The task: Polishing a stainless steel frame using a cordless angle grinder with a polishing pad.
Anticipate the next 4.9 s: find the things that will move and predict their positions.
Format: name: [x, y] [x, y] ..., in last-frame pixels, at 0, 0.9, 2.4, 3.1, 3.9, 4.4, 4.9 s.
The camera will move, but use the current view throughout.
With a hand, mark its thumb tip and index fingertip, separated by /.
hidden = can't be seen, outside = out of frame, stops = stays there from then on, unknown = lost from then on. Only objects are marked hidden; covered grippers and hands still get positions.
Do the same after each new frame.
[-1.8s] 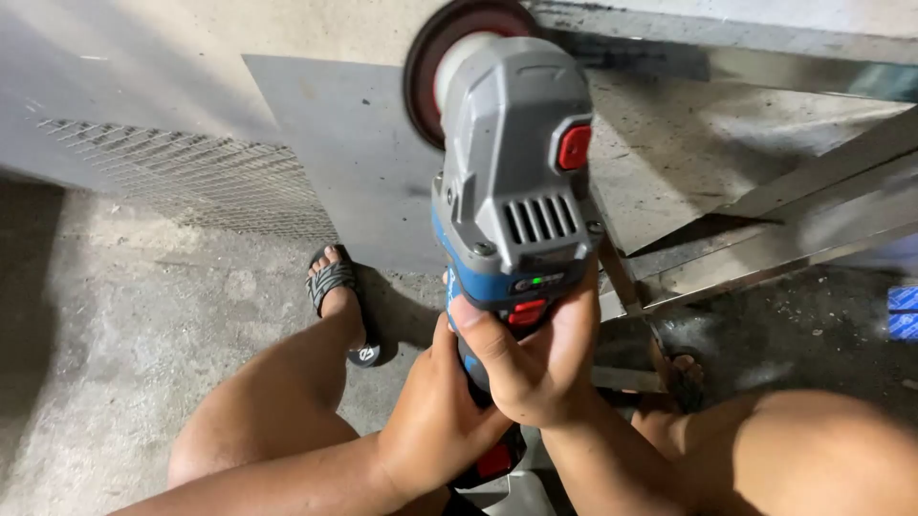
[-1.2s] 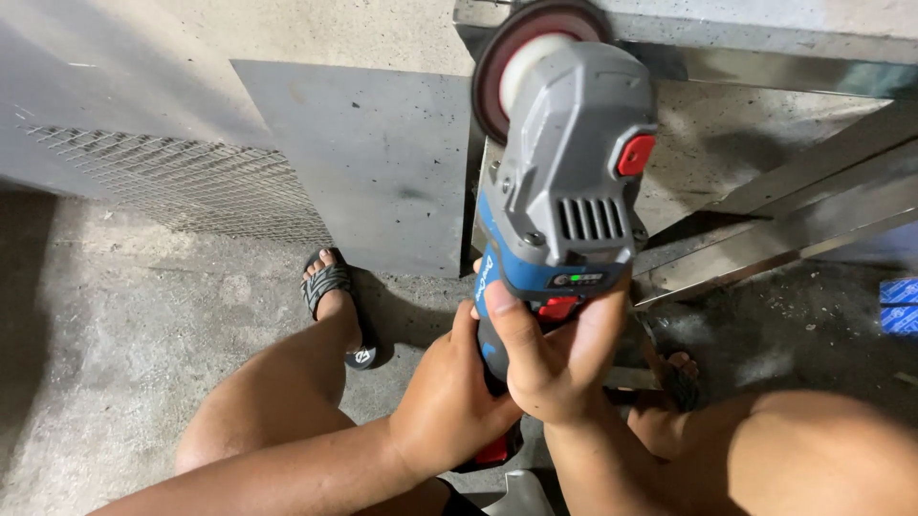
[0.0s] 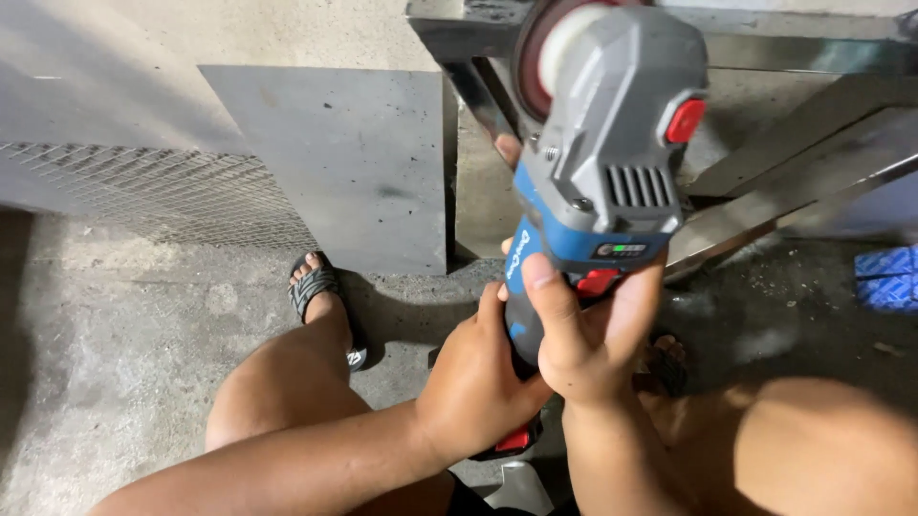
blue and grey cordless angle grinder: [597, 218] [597, 226] [607, 241] [619, 248] [599, 238] [509, 212] [583, 224]
left hand: [562, 366]/[517, 298] [584, 372]/[538, 286] [585, 380]/[544, 313] [583, 385]/[542, 315] [571, 381]/[532, 303] [534, 363]/[497, 287] [548, 376]/[513, 307]
right hand: [537, 265]/[597, 195] [557, 280]/[620, 197] [569, 295]/[616, 224] [576, 295]/[621, 236] [547, 288]/[596, 224] [472, 277]/[533, 171] [520, 274]/[590, 204]

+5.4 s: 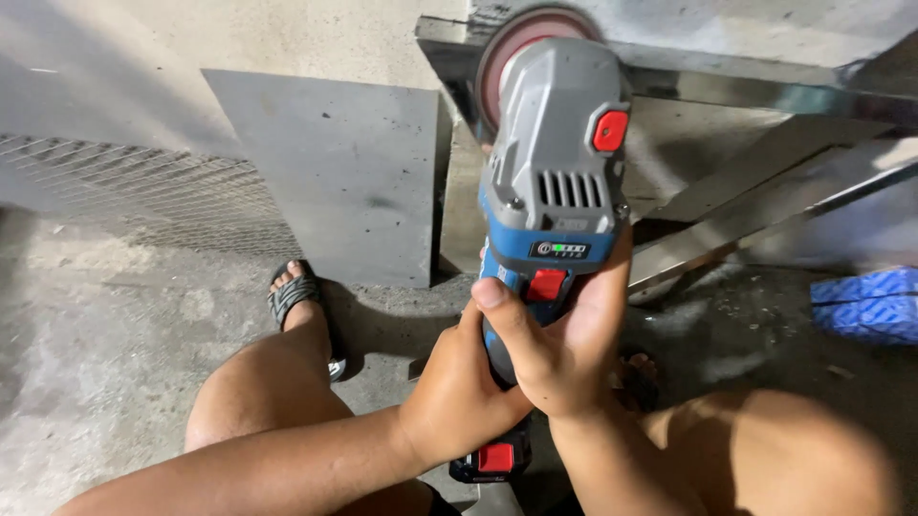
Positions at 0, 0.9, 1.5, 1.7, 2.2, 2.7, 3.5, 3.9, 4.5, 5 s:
blue and grey cordless angle grinder: [551, 218] [717, 236] [692, 231] [685, 229] [659, 222] [668, 222] [675, 220] [652, 220] [667, 223] [675, 221]
left hand: [540, 374]/[515, 304] [659, 382]/[647, 327] [629, 363]/[629, 311] [621, 361]/[627, 305] [613, 350]/[616, 289] [617, 348]/[619, 291] [616, 350]/[624, 290] [603, 344]/[605, 294] [615, 352]/[619, 298] [619, 349]/[624, 293]
right hand: [486, 284]/[564, 201] [741, 285]/[648, 245] [677, 263]/[632, 235] [669, 259]/[621, 241] [650, 257]/[597, 230] [653, 253]/[605, 230] [662, 249]/[611, 226] [646, 253]/[592, 227] [660, 255]/[605, 231] [673, 254]/[614, 224]

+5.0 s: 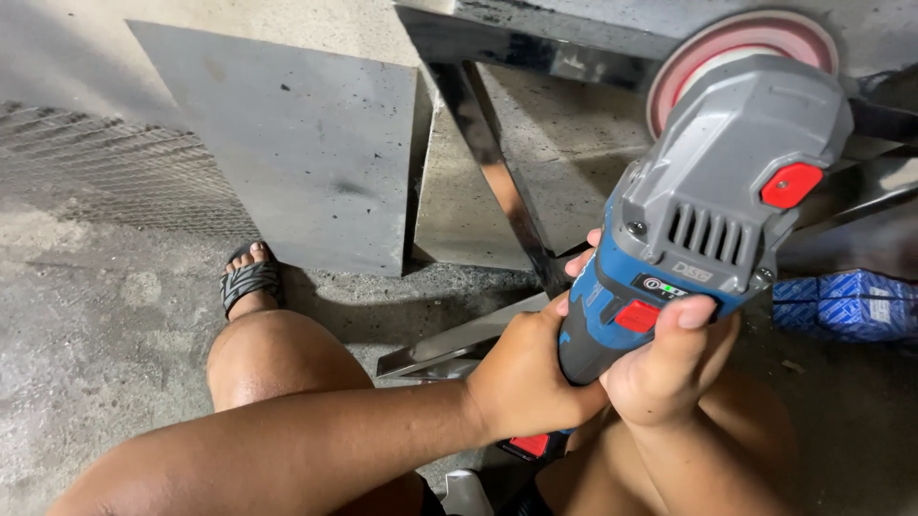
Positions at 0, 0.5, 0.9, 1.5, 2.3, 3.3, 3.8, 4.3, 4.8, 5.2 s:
blue and grey cordless angle grinder: [683, 248] [657, 244] [691, 245] [668, 240] [694, 247] [675, 246] [679, 248] [651, 247] [690, 260] [657, 253]
right hand: [694, 302]/[614, 247] [665, 298]/[593, 243] [700, 299]/[622, 250] [672, 299]/[600, 243] [703, 303]/[626, 246] [690, 303]/[605, 255] [690, 307]/[617, 248] [661, 298]/[591, 253] [709, 311]/[629, 257] [672, 304]/[600, 255]

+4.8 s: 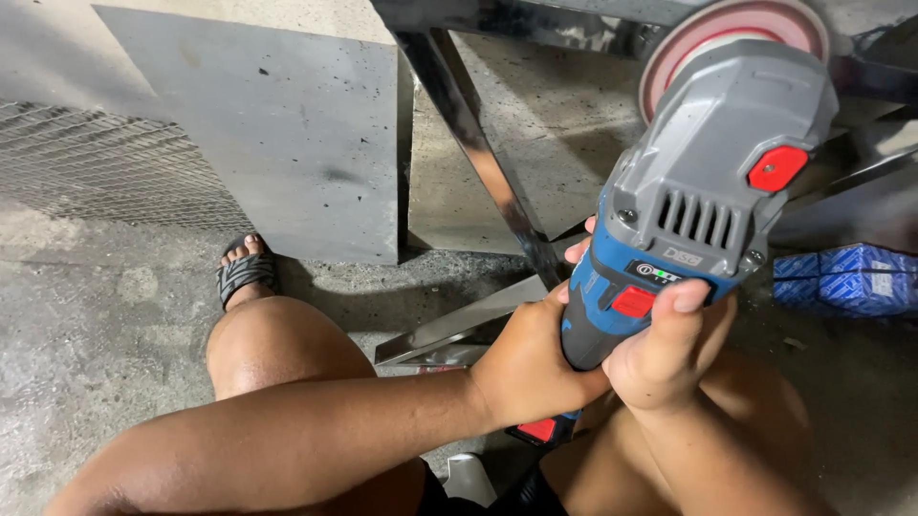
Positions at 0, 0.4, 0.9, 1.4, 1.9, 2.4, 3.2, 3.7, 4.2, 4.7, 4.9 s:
blue and grey cordless angle grinder: [676, 235] [642, 228] [668, 233] [640, 226] [687, 238] [644, 231] [663, 230] [689, 238] [684, 232] [673, 228] [644, 227]
left hand: [612, 363]/[616, 299] [602, 354]/[596, 299] [609, 360]/[613, 291] [600, 354]/[595, 299] [615, 367]/[621, 304] [602, 357]/[598, 301] [601, 356]/[605, 297] [605, 365]/[610, 313] [623, 355]/[599, 304] stops
right hand: [689, 285]/[613, 234] [650, 279]/[582, 233] [680, 287]/[604, 235] [649, 280]/[585, 229] [697, 286]/[627, 236] [660, 280]/[589, 232] [681, 289]/[606, 227] [702, 291]/[637, 231] [693, 288]/[619, 229] [684, 280]/[616, 237] [659, 283]/[581, 241]

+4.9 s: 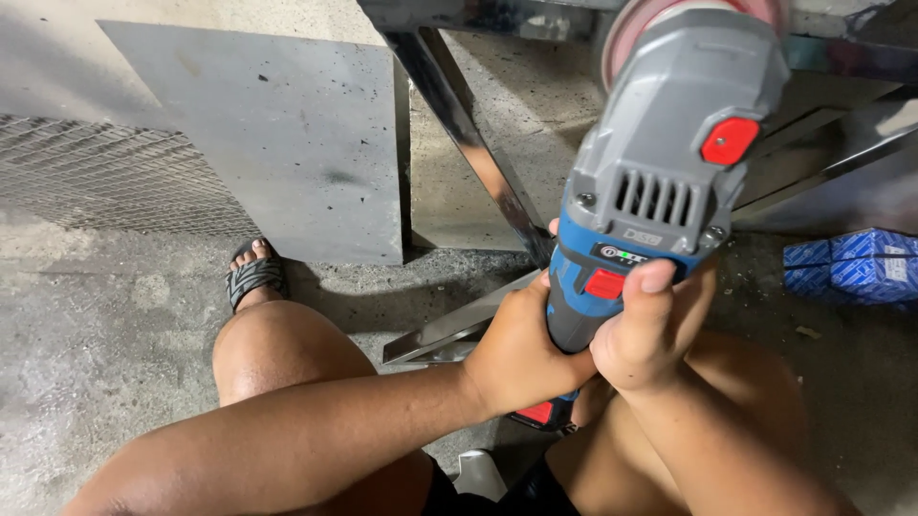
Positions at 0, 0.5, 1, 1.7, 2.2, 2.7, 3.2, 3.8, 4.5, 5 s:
blue and grey cordless angle grinder: [640, 215] [654, 210] [646, 211] [735, 239] [692, 227] [696, 223] [707, 223] [718, 219] stops
left hand: [605, 344]/[606, 291] [606, 346]/[600, 288] [604, 340]/[597, 292] [632, 361]/[637, 302] [625, 354]/[626, 287] [624, 356]/[627, 288] [621, 356]/[627, 291] [625, 356]/[625, 283] [629, 355]/[633, 292] [629, 358]/[634, 290]
right hand: [651, 267]/[577, 231] [654, 261]/[599, 223] [656, 262]/[585, 223] [746, 282]/[689, 211] [697, 273]/[626, 232] [708, 268]/[650, 224] [720, 270]/[648, 222] [732, 262]/[667, 211] [727, 271]/[676, 222] [731, 272]/[671, 212]

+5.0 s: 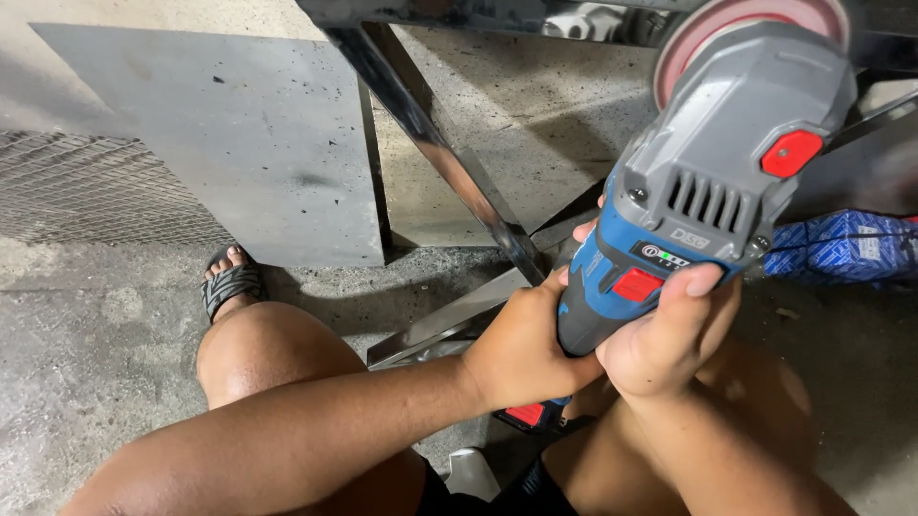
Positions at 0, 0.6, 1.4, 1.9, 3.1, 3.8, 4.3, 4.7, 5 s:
blue and grey cordless angle grinder: [683, 216] [682, 214] [695, 202] [673, 204] [722, 227] [706, 211] [658, 204] [569, 205] [582, 182]
left hand: [604, 355]/[607, 285] [601, 353]/[601, 291] [602, 347]/[600, 285] [600, 344]/[598, 275] [617, 363]/[624, 294] [617, 354]/[621, 286] [616, 335]/[595, 284] [554, 356]/[544, 295] [529, 348]/[527, 281]
right hand: [694, 268]/[637, 206] [694, 266]/[629, 213] [715, 254]/[635, 198] [693, 254]/[611, 208] [741, 278]/[666, 210] [726, 266]/[689, 191] [658, 261]/[647, 186] [583, 264]/[597, 170] [575, 244]/[556, 175]

